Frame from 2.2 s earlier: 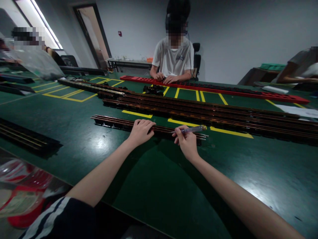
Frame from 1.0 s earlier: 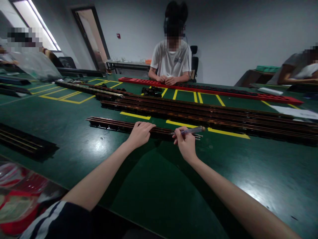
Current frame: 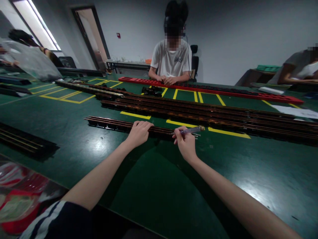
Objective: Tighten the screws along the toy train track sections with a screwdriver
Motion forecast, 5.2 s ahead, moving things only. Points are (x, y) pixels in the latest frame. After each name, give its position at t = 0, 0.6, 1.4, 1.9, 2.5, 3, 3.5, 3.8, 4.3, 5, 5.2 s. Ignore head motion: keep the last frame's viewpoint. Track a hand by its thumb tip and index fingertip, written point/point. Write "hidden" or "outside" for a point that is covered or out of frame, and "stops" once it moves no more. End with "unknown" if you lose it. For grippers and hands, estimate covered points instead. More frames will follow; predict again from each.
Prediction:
left hand: (146, 130)/(153, 127) (146, 130)/(153, 127) (150, 133)/(153, 127) (156, 133)/(151, 127) (153, 132)/(152, 127) (149, 130)/(154, 125) stops

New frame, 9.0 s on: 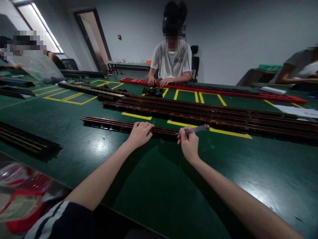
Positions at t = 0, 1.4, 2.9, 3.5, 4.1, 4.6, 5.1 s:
purple-handled screwdriver: (194, 130) (194, 131) (192, 131) (193, 131) (195, 130) (199, 132) (178, 142)
short black track section with copper rails: (137, 128) (137, 128) (131, 127) (129, 127) (128, 128) (127, 127) (138, 131)
left hand: (150, 131)/(154, 128) (150, 131)/(154, 127) (144, 130)/(153, 127) (143, 130)/(152, 127) (142, 130)/(152, 126) (143, 129)/(145, 125) (153, 133)/(154, 129)
right hand: (180, 128)/(180, 134) (181, 128)/(180, 134) (178, 128)/(178, 134) (180, 128)/(179, 134) (184, 127)/(183, 133) (189, 126)/(187, 130) (172, 134)/(169, 132)

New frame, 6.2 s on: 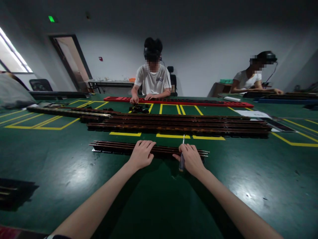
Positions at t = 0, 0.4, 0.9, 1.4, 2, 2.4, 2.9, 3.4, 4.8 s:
purple-handled screwdriver: (182, 155) (192, 155) (186, 155) (182, 155) (178, 155) (178, 152) (181, 153) (178, 154) (193, 145)
short black track section with copper rails: (149, 150) (157, 151) (153, 151) (153, 151) (153, 152) (160, 152) (172, 152) (172, 152) (195, 144)
left hand: (152, 152)/(156, 144) (155, 154)/(153, 144) (154, 152)/(152, 145) (155, 152)/(153, 145) (155, 153)/(154, 145) (155, 153)/(156, 145) (152, 150)/(149, 142) (152, 151)/(148, 144) (149, 140)/(149, 137)
right hand: (173, 153)/(179, 153) (183, 151)/(187, 153) (176, 153)/(182, 151) (172, 154)/(177, 152) (168, 153)/(175, 152) (174, 153)/(177, 150) (182, 154)/(178, 151) (174, 152)/(175, 151) (196, 147)/(192, 144)

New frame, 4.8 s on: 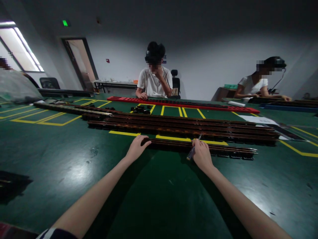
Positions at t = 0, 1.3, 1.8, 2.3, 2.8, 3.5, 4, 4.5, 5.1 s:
purple-handled screwdriver: (194, 149) (157, 140) (157, 140) (158, 139) (158, 139) (158, 139) (161, 139) (164, 139) (164, 139)
short black track section with copper rails: (196, 147) (194, 148) (194, 148) (194, 149) (194, 148) (191, 148) stops
left hand: (148, 141)/(148, 138) (139, 138)/(143, 139) (139, 138)/(143, 139) (138, 139)/(142, 139) (139, 138)/(140, 144) unknown
right hand: (197, 150)/(192, 148) (147, 138)/(149, 140) (147, 139)/(148, 141) (148, 138)/(149, 141) (148, 138)/(149, 141) (148, 138)/(149, 141) (151, 137)/(153, 140) (154, 136)/(155, 140) (154, 137)/(155, 140)

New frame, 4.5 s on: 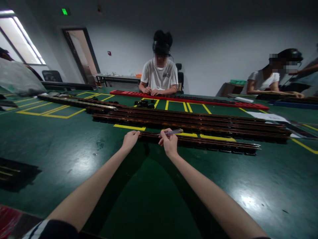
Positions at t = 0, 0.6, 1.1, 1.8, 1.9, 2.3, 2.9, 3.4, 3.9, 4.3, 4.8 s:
purple-handled screwdriver: (170, 133) (171, 133) (171, 133) (171, 133) (171, 133) (169, 132) (162, 134) stops
short black track section with copper rails: (196, 143) (196, 143) (195, 143) (194, 143) (194, 144) (194, 143) (188, 143) stops
left hand: (139, 131)/(140, 138) (138, 132)/(140, 138) (139, 132)/(141, 137) (140, 131)/(141, 138) (140, 131)/(140, 138) (139, 132)/(138, 138) (132, 133)/(131, 139) (133, 133)/(135, 133) (139, 139)/(142, 134) stops
right hand: (161, 130)/(162, 134) (161, 131)/(161, 134) (161, 132)/(161, 135) (162, 131)/(161, 135) (162, 131)/(161, 135) (159, 131)/(160, 134) (152, 133)/(152, 136) stops

